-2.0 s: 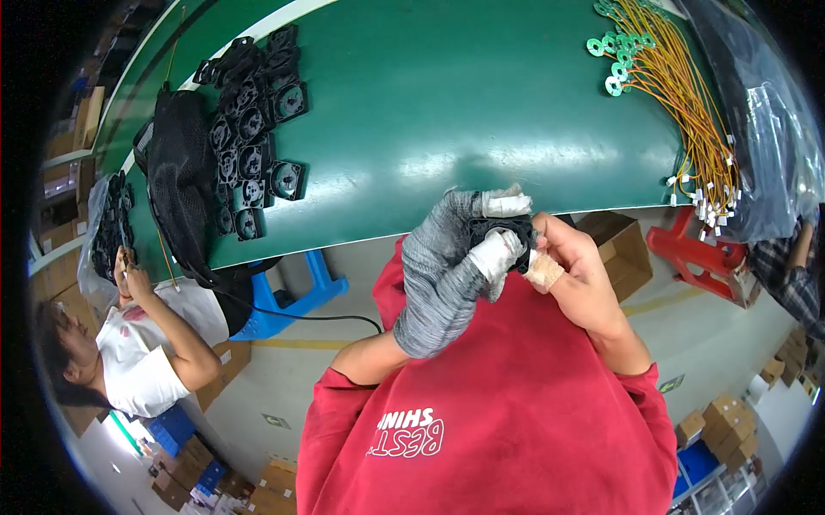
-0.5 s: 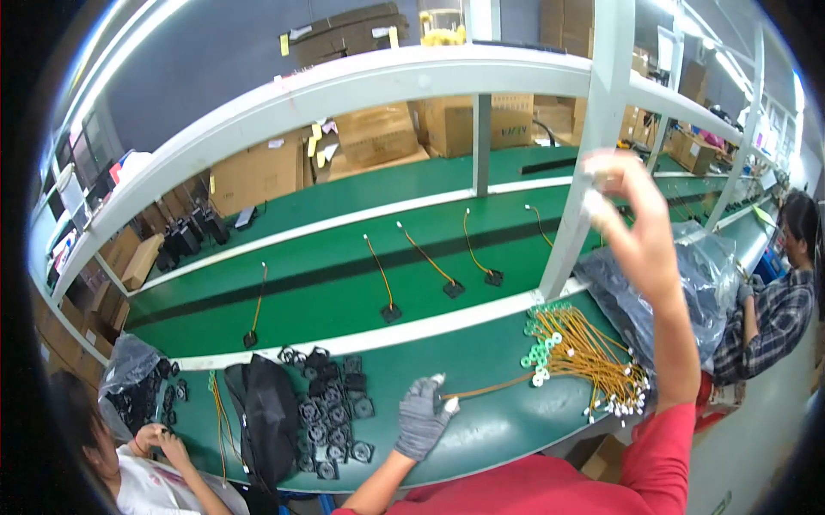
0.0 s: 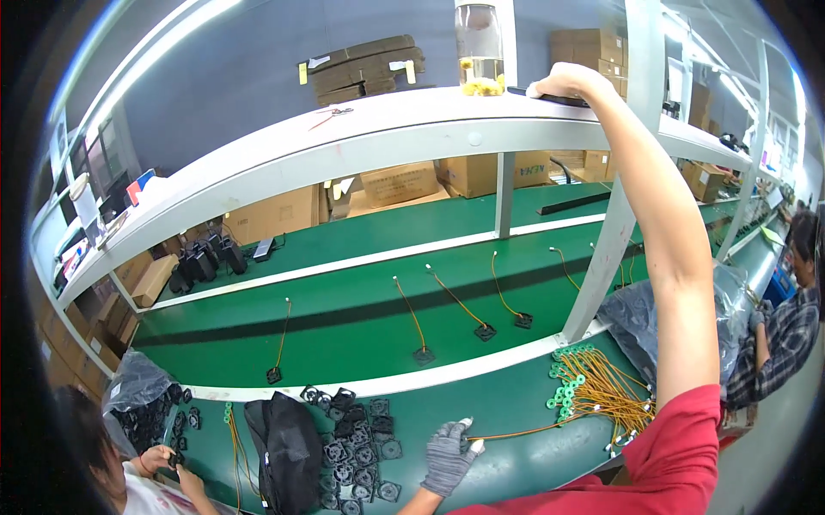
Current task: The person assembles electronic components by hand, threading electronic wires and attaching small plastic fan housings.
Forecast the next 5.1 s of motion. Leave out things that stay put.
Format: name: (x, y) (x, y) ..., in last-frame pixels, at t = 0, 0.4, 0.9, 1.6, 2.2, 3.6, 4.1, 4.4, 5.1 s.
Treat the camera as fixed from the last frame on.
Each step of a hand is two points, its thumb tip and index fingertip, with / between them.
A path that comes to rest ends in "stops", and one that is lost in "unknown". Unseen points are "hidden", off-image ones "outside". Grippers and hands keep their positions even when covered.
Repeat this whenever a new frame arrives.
black fan housing with orange wire: (464, 444) (465, 443) (466, 444) (464, 443) (465, 439) (511, 509) (513, 512) (513, 509) (520, 514)
black smartphone: (554, 97) (556, 95) (553, 97) (548, 58) hidden hidden hidden hidden hidden
left hand: (484, 445)/(470, 423) (483, 446)/(471, 423) (482, 446)/(471, 423) (481, 446)/(470, 424) (479, 444)/(467, 416) outside/(521, 491) outside/(524, 497) outside/(518, 489) outside/(524, 510)
right hand: (535, 91)/(556, 94) (533, 92)/(555, 97) (533, 91)/(551, 90) (546, 72)/(560, 30) (563, 191)/(564, 159) (545, 507)/(539, 501) outside/(535, 509) (540, 507)/(539, 503) outside/(547, 506)

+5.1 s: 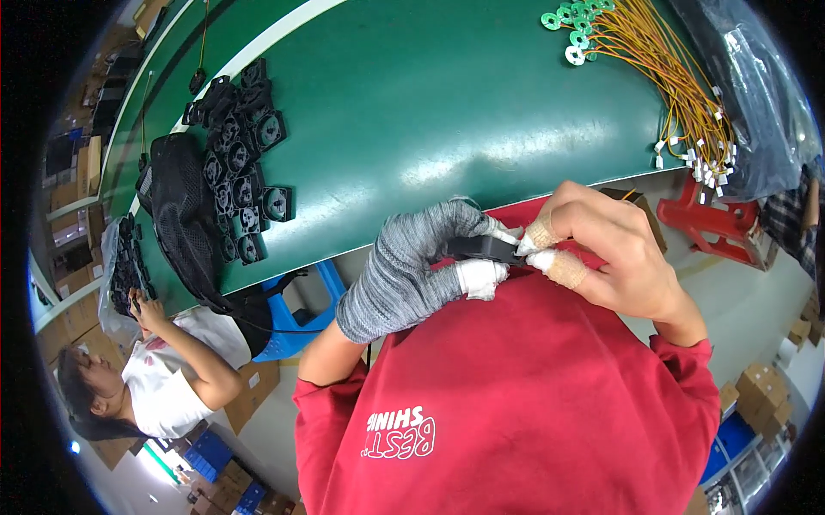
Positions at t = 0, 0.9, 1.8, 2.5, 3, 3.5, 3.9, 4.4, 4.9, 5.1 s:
black fan housing with orange wire: (486, 250) (522, 209) (493, 238) (485, 208) (440, 57) outside outside stops
black plastic fan housing: hidden hidden hidden hidden hidden hidden hidden hidden (357, 20) (421, 36)
bunch of black fan housings: (240, 103) (240, 103) (240, 103) (240, 103) (240, 103) (240, 103) (247, 106) (316, 66) (292, 80) (307, 81)
left hand: (500, 281)/(499, 238) (513, 236)/(519, 210) (504, 254)/(502, 224) (494, 226)/(497, 189) outside outside (274, 80)/(235, 80) (374, 103)/(358, 56) (371, 37)/outside (438, 51)/outside
right hand: (541, 264)/(546, 240) (542, 220)/(553, 210) (541, 231)/(545, 210) (542, 205)/(547, 193) unknown

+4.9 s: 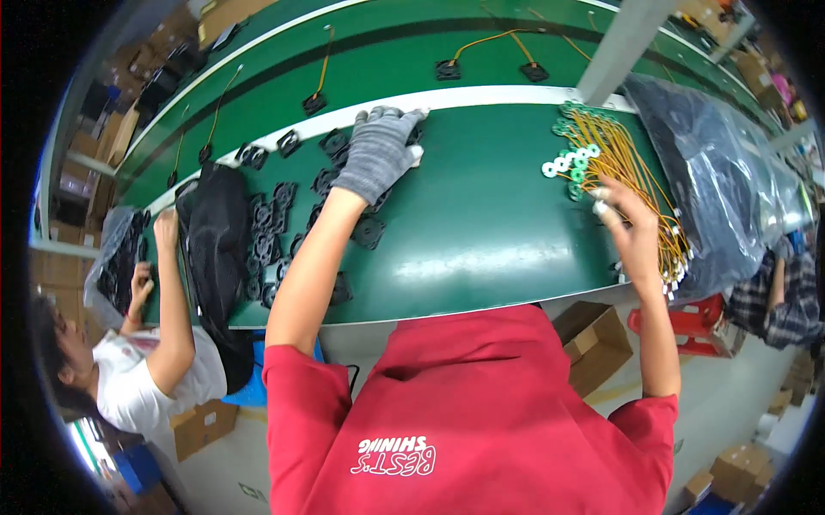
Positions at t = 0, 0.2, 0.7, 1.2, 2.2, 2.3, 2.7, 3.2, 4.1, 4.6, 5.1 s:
black plastic fan housing: (410, 133) (460, 171) (455, 265) (435, 264) (492, 323) (492, 323) (496, 327) (502, 326) (492, 318) stops
orange wire with round circuit board: (603, 191) (715, 165) (544, 230) (533, 260) (511, 315) (511, 315) (517, 319) (520, 316) (515, 322) stops
left hand: (416, 151)/(420, 114) (470, 187)/(468, 140) (448, 258)/(453, 226) (441, 283)/(436, 236) (479, 344)/(495, 291) (481, 340)/(494, 285) (481, 342)/(497, 287) (494, 350)/(497, 296) (489, 315)/(496, 281) (483, 311)/(492, 287) (490, 318)/(494, 286)
right hand: (604, 208)/(604, 193) (739, 147)/(730, 134) (549, 235)/(543, 217) (716, 143)/(706, 128) (513, 326)/(513, 323) (511, 326)/(516, 323) (514, 333)/(516, 326) (517, 329)/(517, 321) (503, 334)/(507, 326) stops

